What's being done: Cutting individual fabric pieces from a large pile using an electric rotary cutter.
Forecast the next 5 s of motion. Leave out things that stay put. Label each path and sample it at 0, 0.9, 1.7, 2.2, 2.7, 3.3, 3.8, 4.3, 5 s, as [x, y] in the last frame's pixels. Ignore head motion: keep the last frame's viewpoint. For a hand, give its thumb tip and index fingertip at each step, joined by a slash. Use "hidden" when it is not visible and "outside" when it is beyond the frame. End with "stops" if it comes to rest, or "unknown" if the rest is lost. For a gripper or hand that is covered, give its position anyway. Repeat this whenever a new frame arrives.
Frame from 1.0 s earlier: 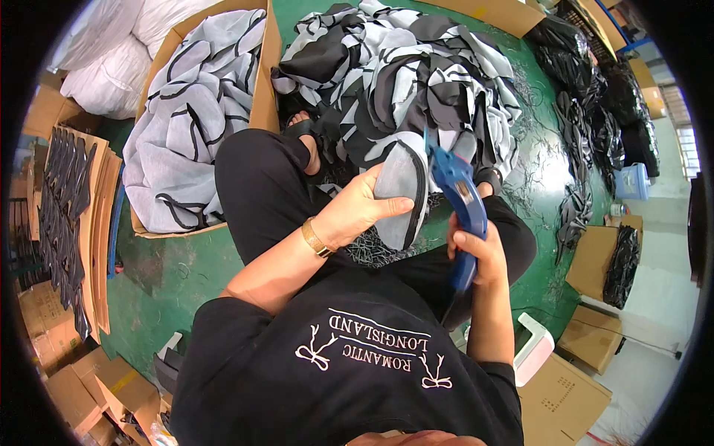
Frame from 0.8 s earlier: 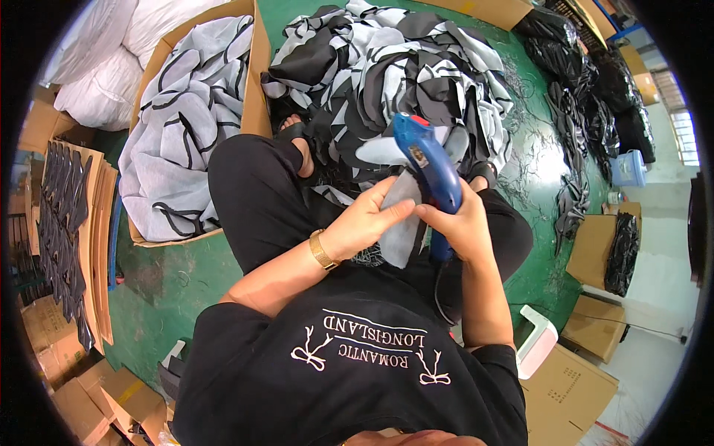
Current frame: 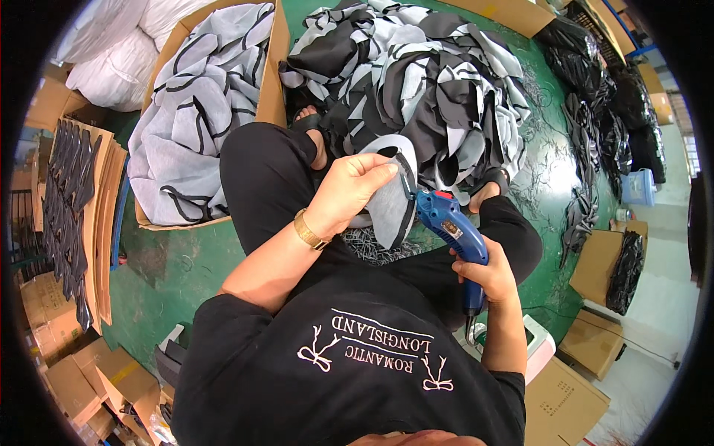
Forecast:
blue electric cutter: [455, 232] [481, 204] [501, 172] [510, 182] [482, 174] [482, 181] [456, 184] [424, 191] [443, 231]
grey fabric piece with black trim: [392, 195] [385, 213] [204, 109] hidden hidden hidden hidden hidden hidden
grey and black fabric piece: hidden hidden [361, 190] [333, 201] [388, 198] [436, 221] [399, 188] [384, 189] [356, 153]
left hand: [393, 168]/[400, 169] [387, 177]/[395, 184] [226, 103]/[222, 92] [369, 225]/[364, 208] [395, 193]/[402, 172] [386, 272]/[411, 252] [384, 180]/[397, 176] [398, 198]/[405, 186] [387, 166]/[386, 155]
right hand: [456, 267]/[454, 246] [476, 243]/[469, 223] [498, 196]/[487, 184] [510, 202]/[494, 193] [476, 199]/[471, 183] [469, 198]/[469, 183] [440, 210]/[444, 191] [417, 228]/[427, 200] [437, 266]/[441, 245]

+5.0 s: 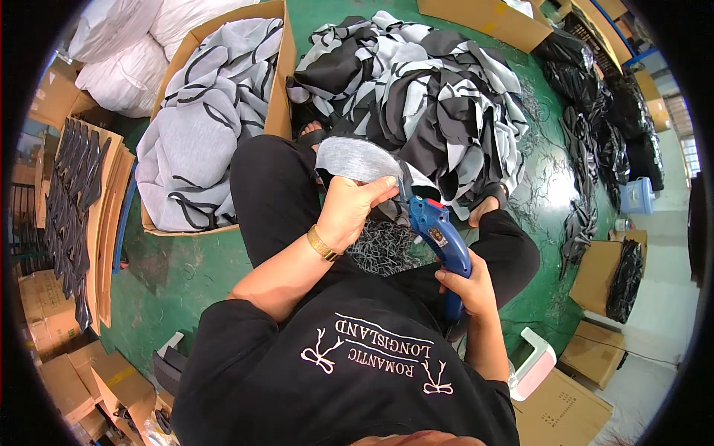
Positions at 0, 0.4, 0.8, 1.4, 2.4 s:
blue electric cutter: [443, 242] [442, 241] [447, 239] [433, 194] [453, 243]
grey and black fabric piece: [363, 165] [372, 167] [365, 166] [396, 193] [375, 166]
left hand: [390, 179]/[389, 169] [390, 181]/[388, 170] [390, 191]/[390, 175] [412, 208]/[415, 196] [397, 189]/[398, 173]
right hand: [438, 275]/[441, 255] [438, 275]/[440, 255] [442, 274]/[442, 253] [420, 233]/[437, 210] [449, 277]/[448, 258]

